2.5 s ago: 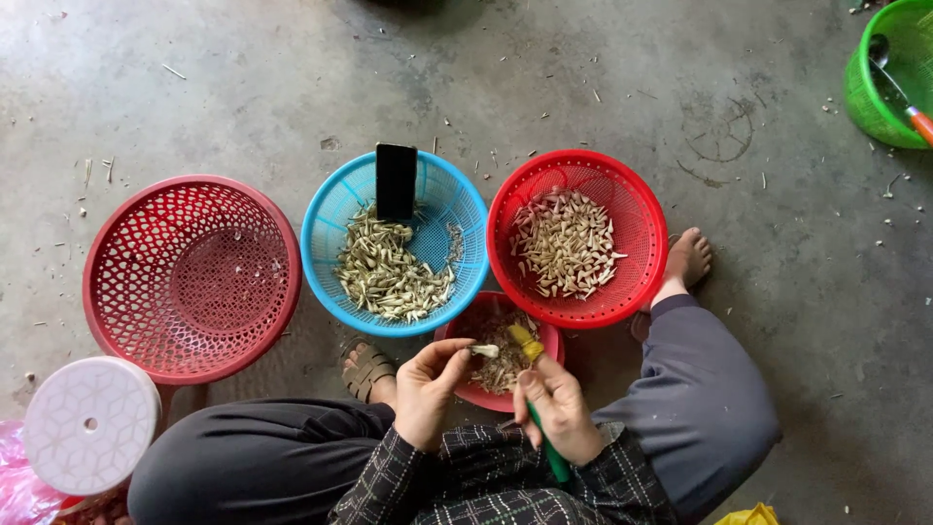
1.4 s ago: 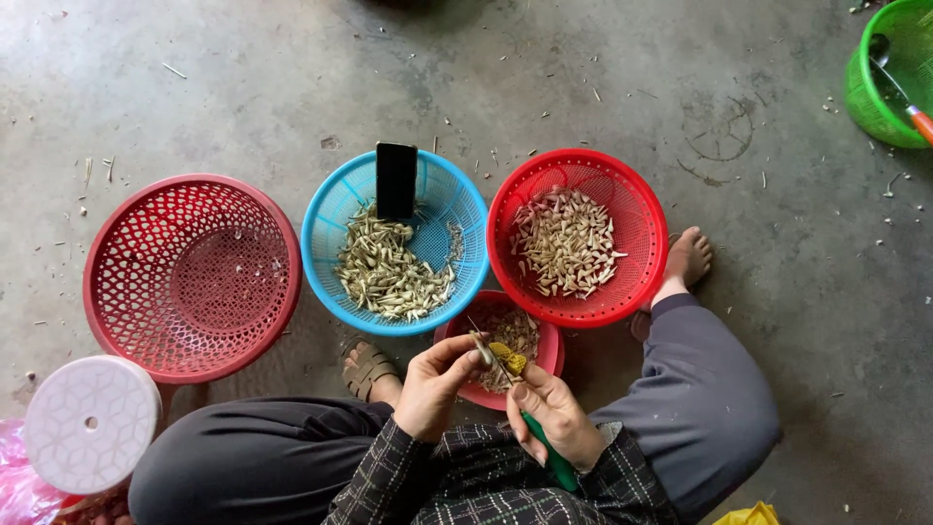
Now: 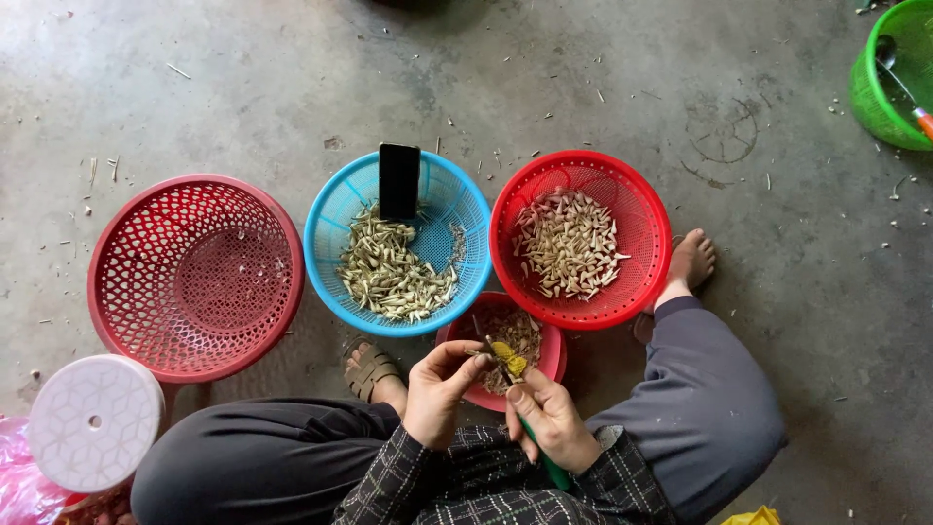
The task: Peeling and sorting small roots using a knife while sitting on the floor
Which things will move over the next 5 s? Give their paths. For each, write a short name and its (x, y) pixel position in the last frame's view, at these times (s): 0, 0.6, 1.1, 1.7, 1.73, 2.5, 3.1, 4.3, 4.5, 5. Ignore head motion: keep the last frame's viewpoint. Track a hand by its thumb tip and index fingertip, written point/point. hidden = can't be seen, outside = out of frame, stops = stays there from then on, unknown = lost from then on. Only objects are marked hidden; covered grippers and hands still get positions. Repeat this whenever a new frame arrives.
green-handled knife: (520, 401) (512, 406) (530, 408) (592, 400) (606, 394) (540, 396) (533, 389) (512, 402) (508, 397) (508, 395)
left hand: (480, 364)/(479, 349) (476, 364)/(480, 346) (480, 370)/(485, 360) (580, 370)/(588, 338) (582, 349)/(595, 318) (446, 276)/(440, 277) (448, 270)/(447, 276) (468, 357)/(470, 341) stops
right hand: (513, 392)/(495, 374) (512, 398)/(495, 357) (531, 388)/(520, 349) (599, 362)/(607, 329) (610, 362)/(616, 330) (531, 383)/(520, 349) (531, 381)/(525, 372) (509, 393)/(493, 372) (505, 397)/(495, 374) (504, 399)/(494, 376)

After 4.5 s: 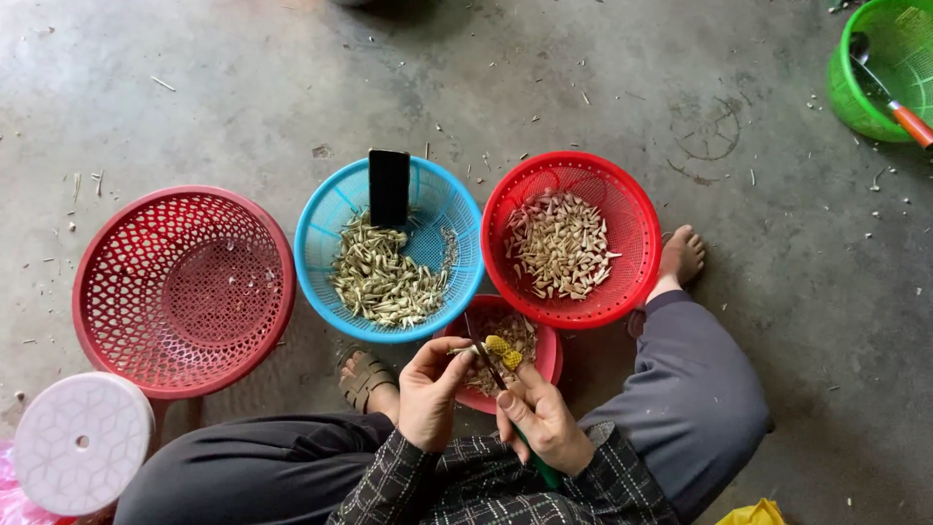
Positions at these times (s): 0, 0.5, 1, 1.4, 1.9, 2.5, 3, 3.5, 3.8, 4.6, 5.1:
small pale root: (465, 350) (464, 353) (466, 359) (488, 342) (491, 347) (488, 349) (487, 356) stops
left hand: (466, 360)/(467, 345) (466, 362)/(465, 348) (469, 371)/(469, 355) (468, 360)/(474, 338) (473, 366)/(476, 345) (472, 368)/(470, 346) (478, 365)/(476, 337) (478, 358)/(477, 337) (476, 365)/(476, 350) (483, 365)/(480, 344) (483, 370)/(479, 352)
right hand: (502, 397)/(491, 374) (500, 399)/(490, 376) (502, 395)/(496, 349) (494, 398)/(497, 382) (498, 398)/(497, 375) (499, 398)/(502, 392) (503, 400)/(500, 387) (501, 396)/(498, 386) (501, 395)/(494, 394) (521, 384)/(509, 396) (513, 392)/(491, 369)

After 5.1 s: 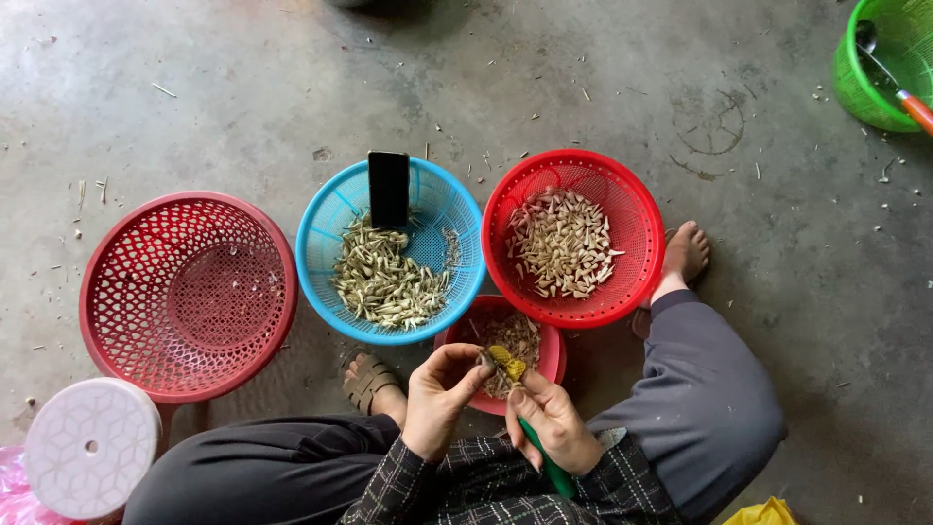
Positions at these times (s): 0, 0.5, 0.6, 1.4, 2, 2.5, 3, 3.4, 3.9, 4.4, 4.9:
right hand: (513, 395)/(491, 372) (505, 402)/(488, 374) (509, 405)/(498, 386) (516, 391)/(496, 372) (530, 397)/(531, 363) (504, 403)/(503, 348) (506, 400)/(510, 397) (504, 401)/(497, 376) (507, 405)/(499, 385) (510, 403)/(514, 335) (504, 401)/(494, 355)

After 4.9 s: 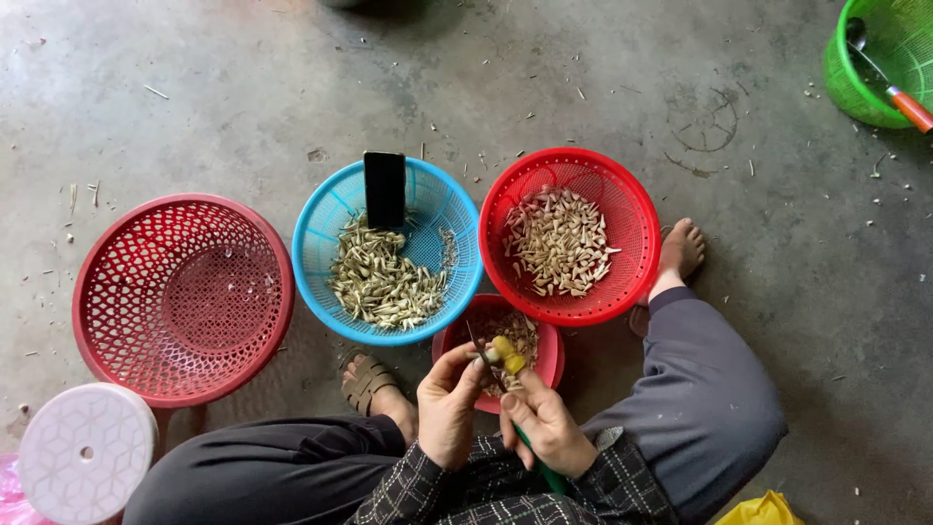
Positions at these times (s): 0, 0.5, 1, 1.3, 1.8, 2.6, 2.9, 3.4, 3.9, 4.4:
green-handled knife: (507, 401) (508, 399) (612, 399) (601, 403) (562, 384) (544, 386) (524, 381) (521, 377) (526, 373) (519, 373)
left hand: (479, 367)/(480, 348) (482, 382)/(483, 366) (534, 261)/(545, 254) (437, 277)/(432, 282) (452, 264)/(450, 256) (494, 339)/(496, 324) (487, 335)/(488, 323) (487, 340)/(485, 330) (494, 344)/(495, 335) (491, 342)/(502, 327)
right hand: (505, 400)/(494, 354) (505, 401)/(496, 379) (617, 376)/(618, 328) (601, 406)/(590, 355) (558, 360)/(546, 318) (539, 359)/(535, 311) (521, 378)/(512, 342) (516, 380)/(509, 339) (522, 374)/(515, 332) (516, 377)/(511, 345)

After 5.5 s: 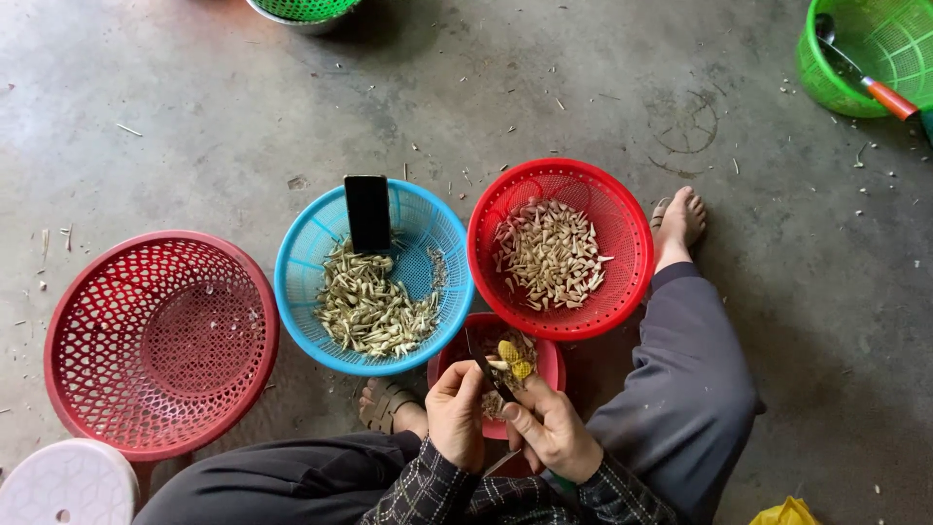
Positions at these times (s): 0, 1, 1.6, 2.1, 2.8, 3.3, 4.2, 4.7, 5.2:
green-handled knife: (510, 403) (515, 403) (516, 402) (526, 407) (519, 406) (519, 403) (558, 432) (557, 414) (535, 423)
left hand: (476, 370)/(486, 367) (484, 370)/(486, 358) (489, 374)/(487, 351) (492, 374)/(486, 350) (485, 373)/(481, 357) (481, 371)/(483, 355) (435, 271)/(435, 262) (406, 295)/(402, 290) (459, 352)/(465, 340)
right hand: (509, 412)/(505, 401) (515, 408)/(511, 401) (515, 408)/(500, 369) (523, 400)/(500, 379) (515, 406)/(503, 359) (515, 408)/(501, 371) (554, 407)/(548, 446) (547, 410)/(522, 360) (526, 402)/(499, 359)

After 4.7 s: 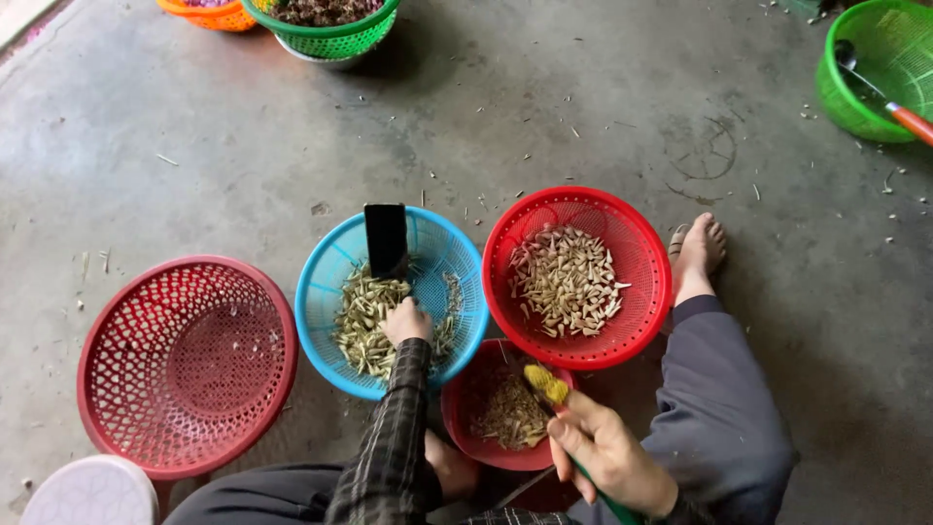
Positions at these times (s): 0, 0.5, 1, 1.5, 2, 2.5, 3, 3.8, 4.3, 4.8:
green-handled knife: (563, 432) (540, 441) (538, 438) (538, 435) (544, 443) (526, 427) (529, 439) (531, 431) (545, 435) (535, 444)
small pale root: hidden (469, 357) (494, 394) (493, 397) (497, 386) (506, 367) (505, 373) (500, 377) (511, 392) (499, 380)
left hand: (418, 313)/(414, 308) (467, 369)/(473, 358) (483, 405)/(485, 403) (485, 407)/(485, 407) (491, 397)/(492, 388) (490, 390)/(490, 364) (493, 391)/(489, 367) (494, 387)/(494, 368) (500, 403)/(506, 379) (496, 392)/(493, 372)
right hand: (552, 428)/(528, 378) (532, 420)/(506, 376) (539, 431)/(505, 392) (540, 434)/(510, 392) (544, 429)/(537, 367) (525, 429)/(521, 403) (519, 429)/(528, 357) (524, 424)/(514, 391) (540, 414)/(512, 384) (527, 429)/(511, 375)

